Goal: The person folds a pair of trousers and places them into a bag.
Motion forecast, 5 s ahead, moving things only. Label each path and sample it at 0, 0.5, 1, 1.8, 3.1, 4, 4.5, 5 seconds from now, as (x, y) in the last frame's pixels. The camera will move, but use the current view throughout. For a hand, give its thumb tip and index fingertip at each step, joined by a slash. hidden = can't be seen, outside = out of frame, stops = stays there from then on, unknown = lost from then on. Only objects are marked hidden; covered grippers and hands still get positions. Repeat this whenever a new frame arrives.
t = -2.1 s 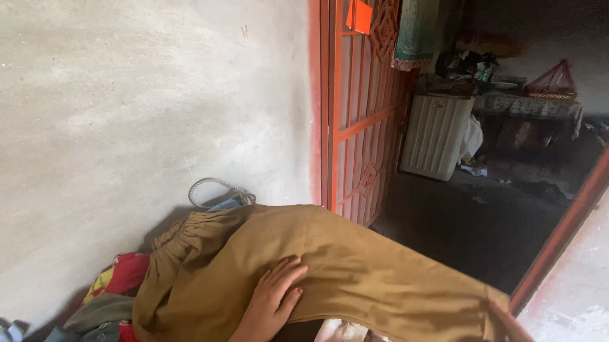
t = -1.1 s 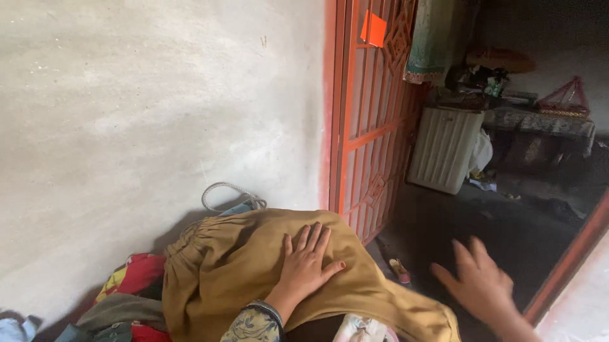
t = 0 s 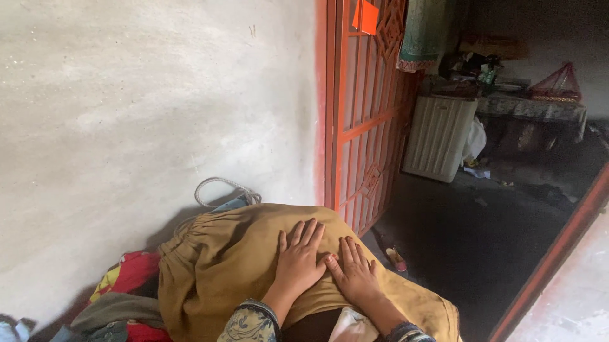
mustard brown trousers: (287, 261) (290, 264) (293, 263) (298, 260) (301, 250) stops
left hand: (330, 257)/(320, 225) (331, 258)/(320, 226) (329, 255)/(318, 225) (326, 253)/(319, 226) (269, 329)/(288, 275) (266, 315)/(288, 274) stops
right hand: (327, 260)/(345, 238) (328, 262)/(346, 240) (351, 261)/(362, 247) (304, 313)/(297, 300) (307, 280)/(303, 285) (309, 279)/(305, 281) stops

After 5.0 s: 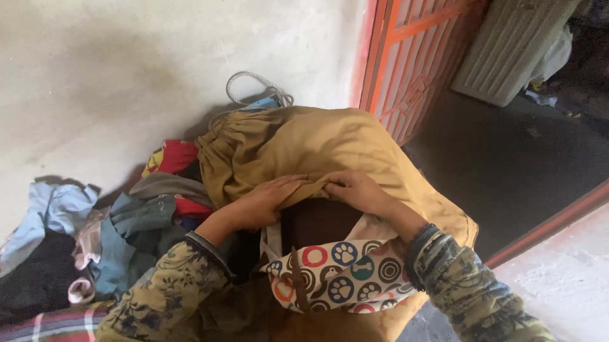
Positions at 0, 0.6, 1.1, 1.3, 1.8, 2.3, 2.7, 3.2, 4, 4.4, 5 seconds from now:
mustard brown trousers: (319, 157) (318, 157) (317, 158) (315, 159) (316, 161) (315, 160) (307, 153) (321, 150) (326, 150) (327, 143) (324, 148)
left hand: (277, 212)/(305, 182) (273, 215)/(300, 177) (236, 202)/(256, 171) (243, 186)/(250, 179) (239, 215)/(241, 177) (197, 188)/(201, 171) (214, 112)/(213, 116) (263, 102)/(253, 85) (224, 116)/(243, 128) (228, 92)/(226, 90) (195, 77)/(214, 76)
right hand: (326, 188)/(319, 188) (322, 188)/(315, 186) (306, 206)/(298, 180) (274, 216)/(263, 170) (273, 195)/(271, 190) (275, 186)/(276, 185) (310, 139)/(306, 144) (331, 136)/(343, 110) (301, 175)/(315, 141) (300, 177)/(315, 139) (396, 147)/(391, 138)

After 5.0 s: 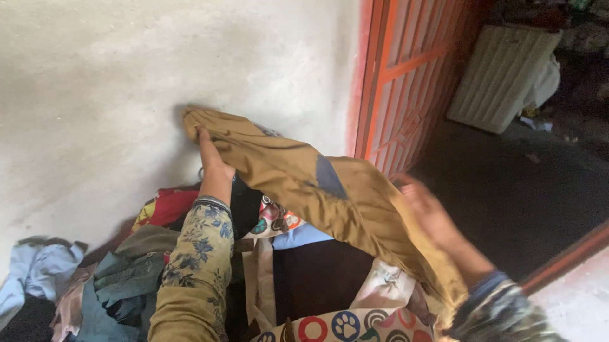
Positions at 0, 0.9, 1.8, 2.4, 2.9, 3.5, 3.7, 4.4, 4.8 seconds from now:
mustard brown trousers: (331, 195) (336, 191) (340, 193) (302, 188) (295, 220) (336, 225) (336, 224) (332, 221) (329, 218)
left hand: (200, 130)/(219, 127) (201, 128)/(219, 127) (219, 128)/(215, 123) (110, 62)/(118, 46) (241, 137)/(237, 111) (380, 239)/(391, 203) (385, 253)/(400, 215) (319, 199)/(332, 188) (311, 194)/(307, 175)
right hand: (407, 194)/(400, 183) (489, 277)/(463, 301) (501, 234)/(489, 236) (552, 185)/(525, 179) (463, 236)/(439, 235) (459, 230)/(438, 230) (451, 230)/(429, 224) (363, 206)/(358, 187) (323, 238)/(329, 197)

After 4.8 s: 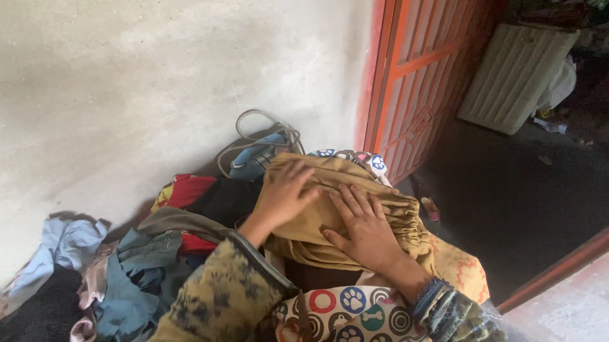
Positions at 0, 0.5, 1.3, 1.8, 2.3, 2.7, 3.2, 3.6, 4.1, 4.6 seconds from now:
mustard brown trousers: (333, 214) (331, 214) (332, 214) (331, 214) (333, 217) (335, 216) (333, 217) (331, 215) (332, 163) (295, 182)
left hand: (315, 189)/(312, 170) (268, 170)/(271, 163) (274, 149)/(274, 150) (276, 164)/(279, 161) (303, 166)/(304, 156) (329, 199)/(319, 173) (272, 182)/(271, 188) (279, 180)/(285, 178) (308, 82)/(312, 81) (245, 126)/(238, 119)
right hand: (326, 234)/(334, 192) (328, 233)/(335, 193) (325, 236)/(346, 191) (326, 234)/(344, 192) (336, 220)/(353, 189) (335, 220)/(356, 187) (334, 222)/(355, 189) (340, 212)/(358, 184) (453, 140)/(426, 122) (327, 161)/(323, 150)

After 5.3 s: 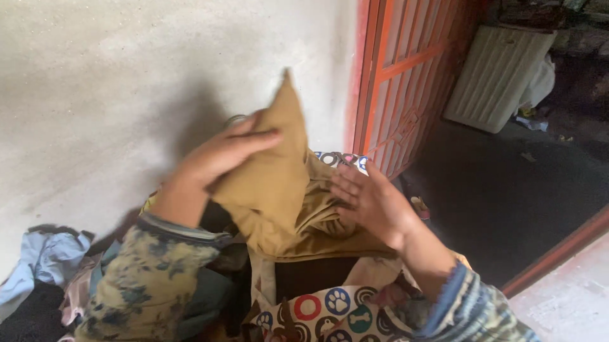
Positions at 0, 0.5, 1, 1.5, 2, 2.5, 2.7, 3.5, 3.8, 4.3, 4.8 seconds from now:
mustard brown trousers: (290, 190) (341, 209) (350, 220) (349, 219) (350, 220) (351, 217) (350, 217) (352, 212) (351, 220) (350, 216) (350, 215)
left hand: (281, 138)/(275, 116) (385, 194)/(373, 173) (383, 195)/(390, 182) (353, 193)/(351, 174) (353, 189)/(345, 167) (319, 157)/(319, 148) (308, 156)/(312, 153) (321, 136)/(326, 137) (347, 156)/(351, 149) (330, 168)/(321, 149) (313, 208)/(320, 212)
right hand: (371, 162)/(335, 172) (368, 278)/(362, 263) (391, 248)/(395, 222) (343, 272)/(343, 225) (348, 279)/(348, 235) (353, 281)/(350, 236) (353, 282)/(351, 237) (352, 280)/(351, 237) (351, 278)/(350, 236) (352, 276)/(352, 236) (373, 250)/(366, 221)

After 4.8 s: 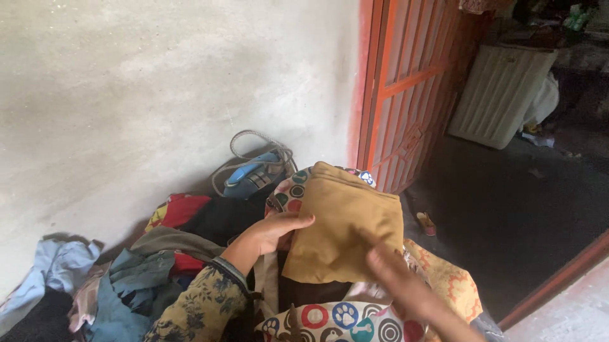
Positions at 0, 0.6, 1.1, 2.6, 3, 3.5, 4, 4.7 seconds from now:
mustard brown trousers: (346, 224) (344, 207) (353, 149) (328, 214) (328, 215) (329, 212) (328, 207) (276, 165)
left hand: (310, 217)/(318, 221) (332, 200)/(335, 188) (320, 176)/(342, 153) (325, 211)/(321, 187) (317, 211)/(316, 188) (358, 265)/(359, 216) (346, 237)/(354, 208) (245, 169)/(271, 167)
right hand: (366, 258)/(361, 230) (413, 185)/(372, 196) (429, 158)/(363, 144) (337, 216)/(347, 183) (342, 215)/(348, 188) (363, 203)/(353, 188) (367, 197)/(352, 188) (333, 208)/(326, 192)

